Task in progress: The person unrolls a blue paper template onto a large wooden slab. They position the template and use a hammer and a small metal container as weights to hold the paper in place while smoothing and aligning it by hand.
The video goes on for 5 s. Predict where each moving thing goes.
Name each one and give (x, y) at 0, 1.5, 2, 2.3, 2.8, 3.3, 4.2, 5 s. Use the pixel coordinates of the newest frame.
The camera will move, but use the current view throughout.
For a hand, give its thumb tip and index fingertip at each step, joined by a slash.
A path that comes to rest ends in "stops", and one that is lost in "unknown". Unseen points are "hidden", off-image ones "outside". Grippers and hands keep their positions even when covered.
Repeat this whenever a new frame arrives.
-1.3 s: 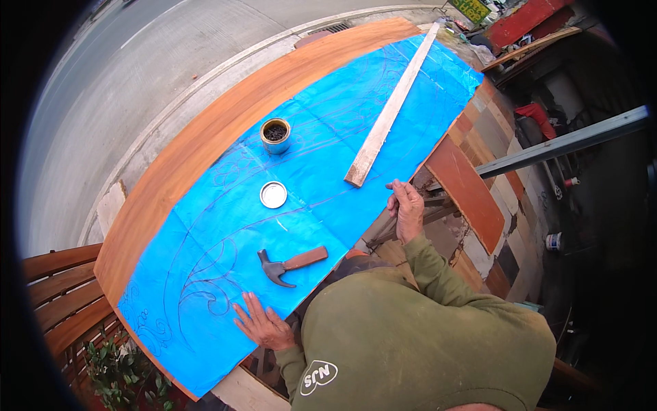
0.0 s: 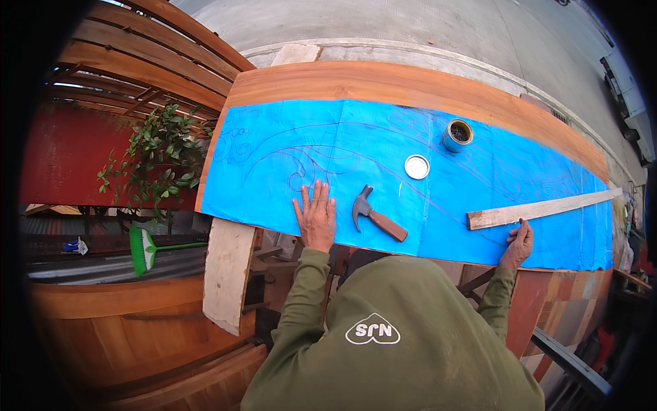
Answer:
left hand: (333, 201)/(324, 184) (343, 203)/(333, 183) (342, 204)/(332, 183) (340, 202)/(329, 182) (318, 198)/(306, 180) (320, 197)/(314, 184) (324, 197)/(311, 178) (316, 184)/(316, 167)
right hand: (526, 223)/(519, 219) (525, 220)/(521, 218) (524, 220)/(518, 219) (522, 220)/(517, 219) (521, 221)/(515, 221) (521, 221)/(515, 220) (524, 220)/(518, 219) (380, 213)/(375, 190)

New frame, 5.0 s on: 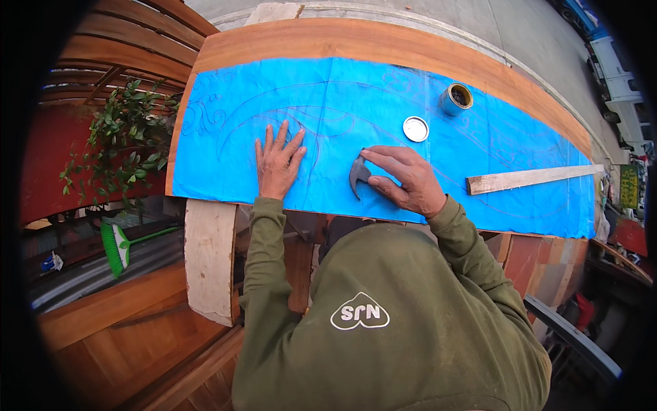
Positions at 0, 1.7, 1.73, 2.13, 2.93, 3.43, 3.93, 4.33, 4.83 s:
left hand: (302, 149)/(301, 131) (321, 115)/(328, 100) (322, 114)/(330, 99) (326, 113)/(331, 94) (328, 118)/(331, 93) (326, 133)/(328, 101) (328, 131)/(328, 102) unknown
right hand: (381, 179)/(375, 154) (336, 147)/(336, 128) (336, 148)/(336, 128) (332, 142)/(334, 125) (326, 167)/(323, 154) (326, 160)/(325, 148) (325, 168)/(323, 155) (320, 197)/(319, 184) (321, 217)/(317, 206)

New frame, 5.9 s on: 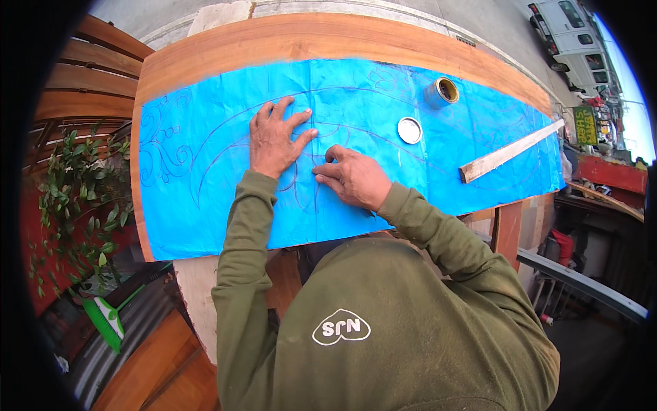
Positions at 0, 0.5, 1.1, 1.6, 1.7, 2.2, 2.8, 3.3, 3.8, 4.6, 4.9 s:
left hand: (313, 134)/(308, 113) (312, 129)/(312, 103) (305, 126)/(304, 99) (293, 119)/(288, 94) (289, 118)/(284, 94) (271, 116)/(267, 93) (275, 116)/(270, 91) (273, 119)/(266, 95) (270, 121)/(267, 98) (353, 198)/(325, 179) (372, 204)/(338, 181)
right hand: (322, 181)/(316, 163) (317, 174)/(316, 156) (398, 196)/(407, 169) (461, 193)/(474, 180) (472, 191)/(485, 179) (487, 185)/(496, 174) (490, 166)/(500, 150) (482, 164)/(489, 146) (492, 183)/(504, 171) (481, 171)/(487, 154) (492, 192)/(505, 177)

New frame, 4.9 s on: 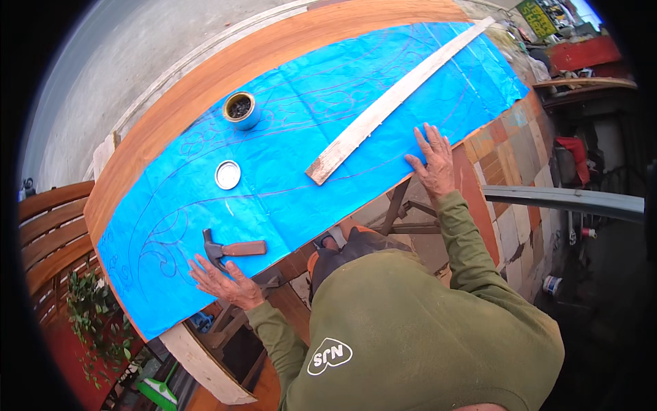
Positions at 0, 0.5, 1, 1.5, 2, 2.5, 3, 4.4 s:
long pale wooden strip: (398, 92) (398, 92) (398, 92) (398, 92) (398, 92) (398, 92) (398, 92) (340, 114)
left hand: (229, 260)/(198, 254) (232, 185)/(221, 171) (230, 111)/(223, 104) (221, 105)/(220, 102) (226, 98)/(219, 101) (226, 103)/(219, 102) (298, 122)/(291, 112) (276, 242)/(243, 216)
right hand: (406, 157)/(414, 130) (408, 157)/(413, 133) (401, 159)/(408, 133) (445, 163)/(459, 144) (450, 216)/(467, 207) (443, 215)/(461, 206) (446, 217)/(463, 206) (374, 81)/(376, 69)

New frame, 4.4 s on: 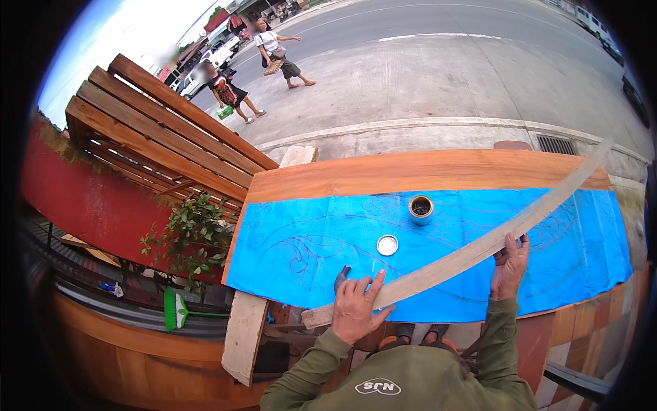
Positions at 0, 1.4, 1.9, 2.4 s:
long pale wooden strip: (480, 250) (308, 204) stops
small open metal can: (420, 210) (420, 210) (420, 210) (429, 190)
left hand: (388, 305)/(385, 275) (282, 284)/(266, 279) (311, 253)/(307, 239) (352, 232)/(348, 211)

